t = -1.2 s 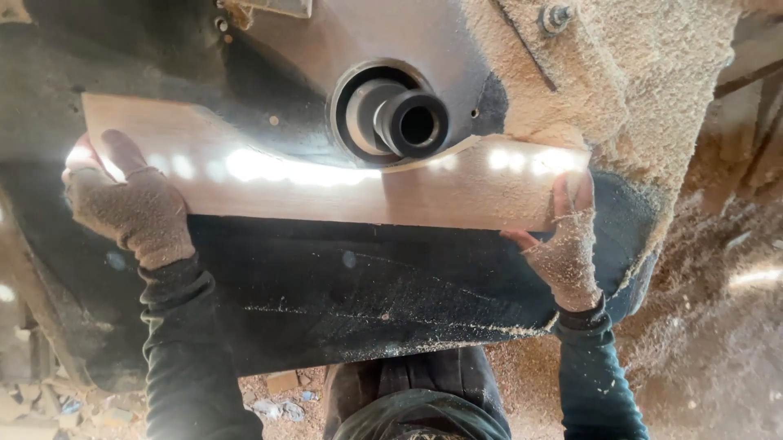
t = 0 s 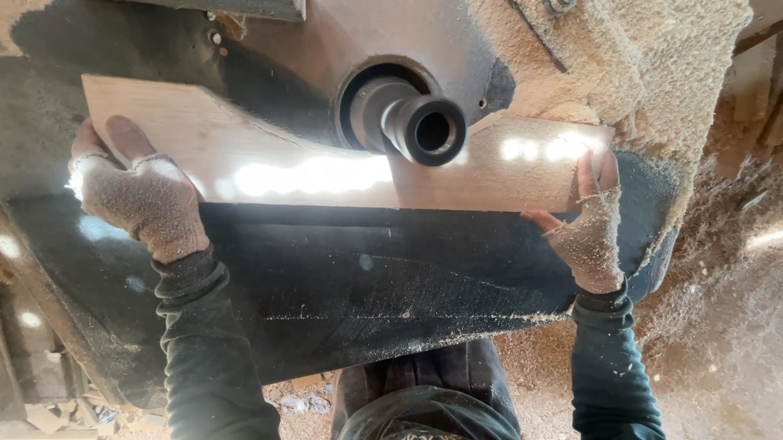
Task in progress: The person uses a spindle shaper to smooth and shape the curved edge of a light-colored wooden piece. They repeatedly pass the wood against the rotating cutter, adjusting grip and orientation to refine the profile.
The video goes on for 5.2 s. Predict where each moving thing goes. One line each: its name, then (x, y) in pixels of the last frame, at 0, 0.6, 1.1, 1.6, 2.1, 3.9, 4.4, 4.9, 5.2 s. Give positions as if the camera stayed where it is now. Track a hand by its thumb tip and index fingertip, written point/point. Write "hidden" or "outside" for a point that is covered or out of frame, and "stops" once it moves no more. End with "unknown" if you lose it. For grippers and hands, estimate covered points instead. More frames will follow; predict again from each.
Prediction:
light wooden board with curved edge: (349, 181) (406, 304) (428, 323) (606, 399) outside (461, 280) (462, 265) (448, 251) (446, 251)
left hand: (109, 122)/(93, 119) (218, 345)/(212, 341) (396, 377)/(374, 326) outside/(545, 407) (596, 346)/(572, 330) (265, 220)/(237, 220) (265, 196)/(237, 198) (260, 190)/(233, 187) (256, 183)/(230, 184)
right hand: (525, 212)/(587, 152) (551, 255)/(584, 223) (588, 243)/(603, 232) outside/(604, 382) outside (590, 312)/(633, 260) (622, 325)/(639, 272) (594, 299)/(625, 241) (590, 297)/(622, 249)

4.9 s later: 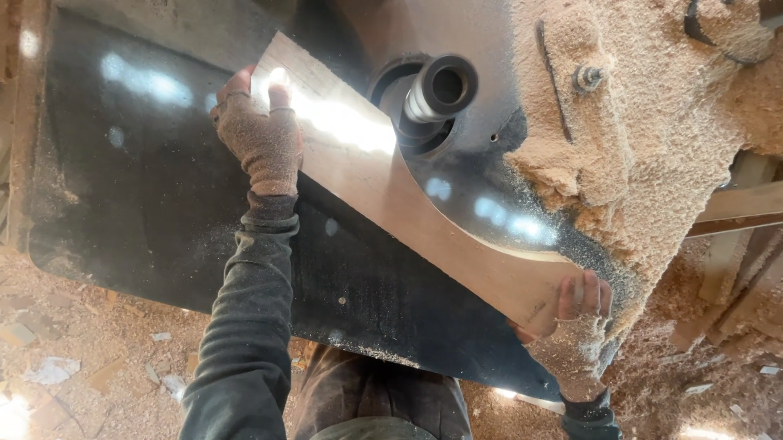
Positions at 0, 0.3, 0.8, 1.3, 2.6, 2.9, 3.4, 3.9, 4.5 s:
light wooden board with curved edge: (406, 218) (405, 213) (402, 206) (403, 196) (404, 222) (403, 216) (404, 208) (402, 194) (398, 177)
left hand: (274, 82)/(252, 70) (274, 72)/(251, 66) (276, 54)/(253, 51) (273, 37)/(249, 37) (274, 92)/(253, 79) (273, 82)/(252, 72) (277, 62)/(253, 58) (269, 34)/(243, 34) (261, 7)/(236, 12)
right hand: (517, 334)/(562, 283) (513, 327)/(558, 283) (523, 332)/(551, 279) (511, 320)/(549, 269) (510, 341)/(556, 294) (523, 339)/(554, 288) (518, 330)/(550, 283) (502, 302)/(560, 263) (498, 283)/(560, 250)

